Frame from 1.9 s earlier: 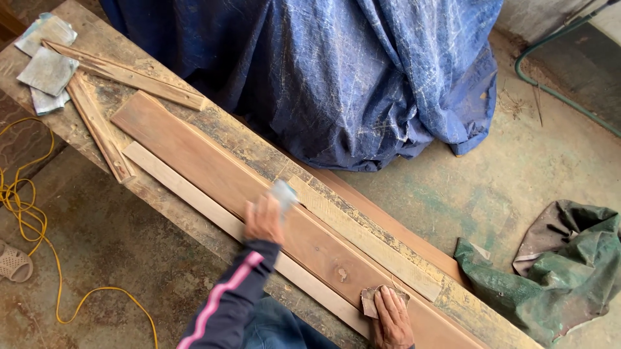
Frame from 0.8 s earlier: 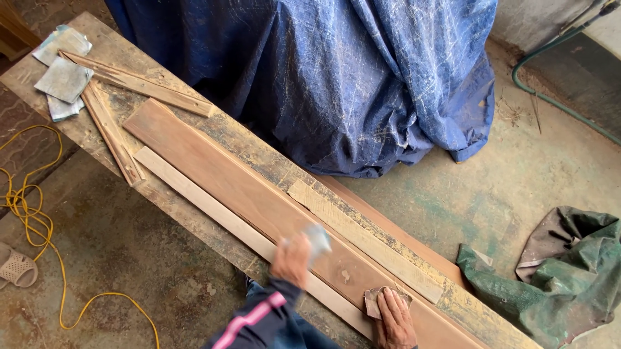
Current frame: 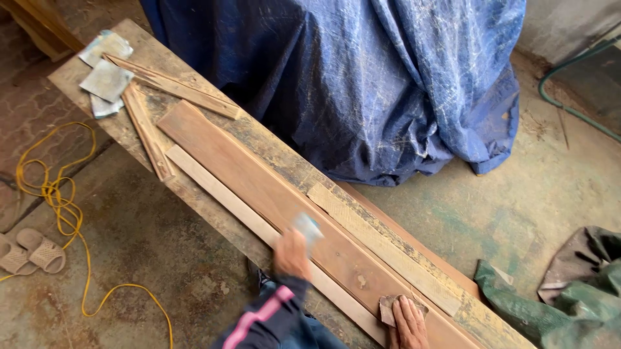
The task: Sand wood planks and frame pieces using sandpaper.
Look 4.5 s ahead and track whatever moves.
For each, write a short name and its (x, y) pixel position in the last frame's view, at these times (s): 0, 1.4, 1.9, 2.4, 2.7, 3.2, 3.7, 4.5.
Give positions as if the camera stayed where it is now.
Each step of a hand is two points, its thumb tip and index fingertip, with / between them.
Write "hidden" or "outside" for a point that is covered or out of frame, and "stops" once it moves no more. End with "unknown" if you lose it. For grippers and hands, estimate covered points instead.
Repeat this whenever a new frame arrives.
blue-white folded sandpaper: (306, 231) (299, 221) (223, 143) (221, 141) (219, 142) (219, 144) (219, 144) (282, 227)
worn brown sandpaper: (399, 309) (361, 278) (304, 237) (243, 181) (309, 219) (371, 270) (248, 194) (363, 276)
left hand: (304, 249)/(301, 232) (284, 232)/(283, 213) (224, 165)/(218, 144) (222, 163)/(216, 143) (221, 162)/(216, 142) (223, 162)/(217, 142) (222, 165)/(217, 144) (270, 237)/(270, 218)
right hand: (392, 322)/(396, 302) (347, 278)/(354, 262) (305, 249)/(303, 225) (246, 199)/(244, 175) (299, 227)/(305, 208) (363, 266)/(371, 255) (253, 213)/(245, 187) (359, 283)/(365, 267)

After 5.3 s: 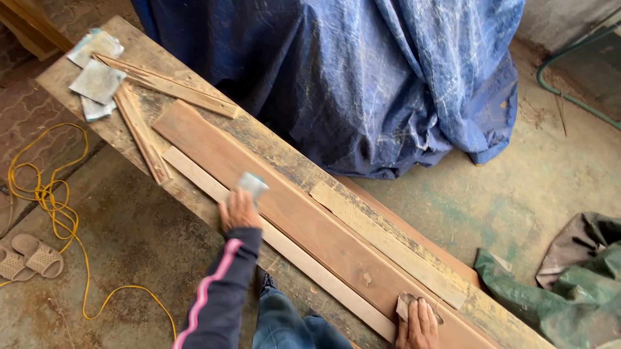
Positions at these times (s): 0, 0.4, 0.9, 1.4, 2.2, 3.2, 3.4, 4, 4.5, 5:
blue-white folded sandpaper: (249, 188) (359, 275) (374, 280) (355, 258) (292, 202) (291, 203) (289, 202) (288, 201) (331, 252) (375, 273)
worn brown sandpaper: (414, 308) (412, 304) (413, 303) (416, 304) (394, 315) (373, 303) (339, 271) (337, 271) (432, 322) (431, 322)
left hand: (258, 210)/(255, 197) (344, 281)/(346, 261) (359, 285)/(361, 265) (343, 273)/(345, 254) (293, 226)/(289, 201) (293, 227)/(288, 202) (292, 227)/(287, 203) (291, 228)/(286, 203) (321, 269)/(324, 250) (357, 281)/(363, 263)
right hand: (404, 316)/(413, 303) (402, 312)/(411, 296) (403, 314)/(412, 297) (404, 315)/(414, 298) (390, 323)/(382, 299) (372, 314)/(361, 288) (346, 290)/(337, 266) (345, 294)/(337, 267) (425, 332)/(431, 313) (422, 334)/(429, 316)

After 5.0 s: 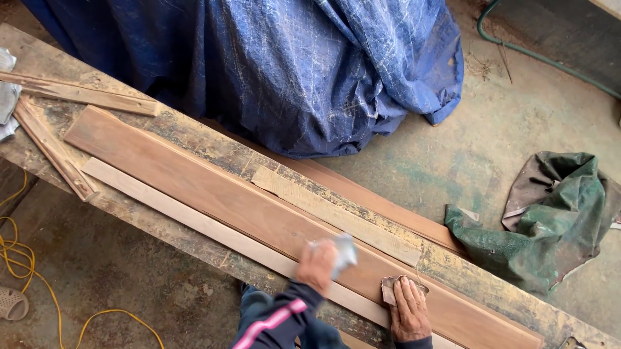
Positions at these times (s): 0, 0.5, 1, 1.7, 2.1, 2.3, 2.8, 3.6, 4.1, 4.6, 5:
blue-white folded sandpaper: (340, 252) (241, 204) (202, 194) (198, 189) (199, 188) (197, 188) (168, 175) stops
worn brown sandpaper: (400, 290) (315, 241) (294, 232) (257, 210) (337, 242) (234, 201) (256, 202) (249, 206) (227, 211) (226, 219) (246, 227)
left hand: (324, 263)/(326, 245) (241, 228)/(236, 205) (205, 214)/(199, 195) (191, 211)/(194, 189) (192, 211)/(194, 188) (190, 211)/(192, 188) (168, 195)/(163, 174) (164, 200)/(164, 176) stops
right hand: (394, 303)/(397, 284) (318, 255)/(314, 234) (293, 242)/(294, 221) (255, 222)/(263, 204) (328, 246)/(342, 235) (238, 215)/(244, 196) (253, 211)/(258, 195) (250, 216)/(253, 199) (233, 225)/(232, 204) (230, 233)/(231, 212) (241, 236)/(244, 217)

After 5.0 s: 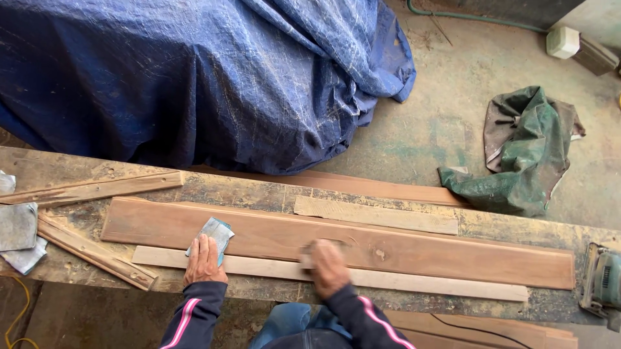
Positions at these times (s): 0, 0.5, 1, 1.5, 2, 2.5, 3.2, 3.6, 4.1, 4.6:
blue-white folded sandpaper: (213, 238) (211, 235) (196, 235) (196, 235) (193, 234) (193, 234) (189, 237) (376, 263) (360, 248) (324, 241)
worn brown sandpaper: (318, 255) (352, 257) (323, 249) (286, 238) (260, 231) (258, 228) (284, 246) (466, 276) (485, 274) (491, 274)
left hand: (222, 260)/(211, 239) (213, 261)/(206, 237) (203, 254)/(191, 236) (204, 256)/(192, 236) (205, 257)/(190, 235) (204, 258)/(189, 236) (205, 251)/(189, 234) (362, 275)/(360, 255) (364, 264)/(360, 247) (343, 255)/(332, 241)
right hand: (315, 265)/(314, 247) (347, 270)/(345, 249) (323, 263)/(313, 242) (294, 247)/(280, 229) (271, 240)/(259, 223) (265, 241)/(256, 222) (291, 256)/(282, 238) (459, 282)/(460, 268) (478, 284)/(483, 270) (485, 285)/(488, 269)

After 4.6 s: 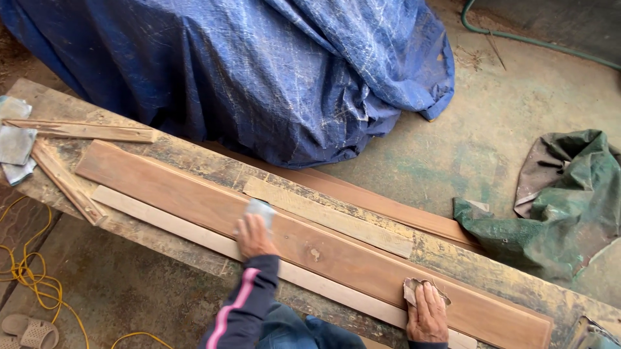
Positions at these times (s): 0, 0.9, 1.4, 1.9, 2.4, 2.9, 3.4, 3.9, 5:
blue-white folded sandpaper: (258, 215) (363, 261) (329, 231) (158, 169) (167, 182) (186, 195) (239, 226) (249, 232) (257, 242)
worn brown sandpaper: (422, 293) hidden hidden (380, 280) (212, 202) (305, 245) (323, 247) stops
left hand: (276, 234)/(264, 216) (355, 277)/(358, 256) (329, 250)/(324, 227) (171, 186)/(155, 168) (166, 206)/(165, 181) (171, 209)/(179, 188) (223, 241)/(240, 221) (231, 251)/(248, 228) (238, 257)/(257, 238)

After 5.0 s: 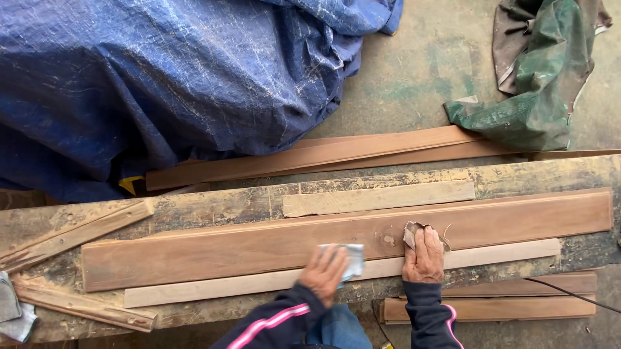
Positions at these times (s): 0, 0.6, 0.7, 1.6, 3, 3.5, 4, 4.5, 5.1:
blue-white folded sandpaper: (345, 260) (331, 255) (363, 250) (289, 235) (316, 229) (222, 235) (370, 235) (225, 238) (170, 237)
left hand: (333, 284)/(345, 257) (320, 279)/(330, 251) (345, 271)/(355, 243) (276, 255)/(284, 232) (317, 250)/(310, 228) (222, 262)/(218, 236) (361, 249)/(360, 229) (243, 252)/(224, 237) (174, 258)/(165, 242)
right hand: (411, 246)/(419, 230) (412, 248)/(420, 232) (411, 247)/(421, 232) (411, 248)/(421, 236) (414, 249)/(425, 236) (414, 251)/(423, 236) (414, 253)/(421, 237) (416, 251)/(425, 236) (418, 252)/(426, 242)

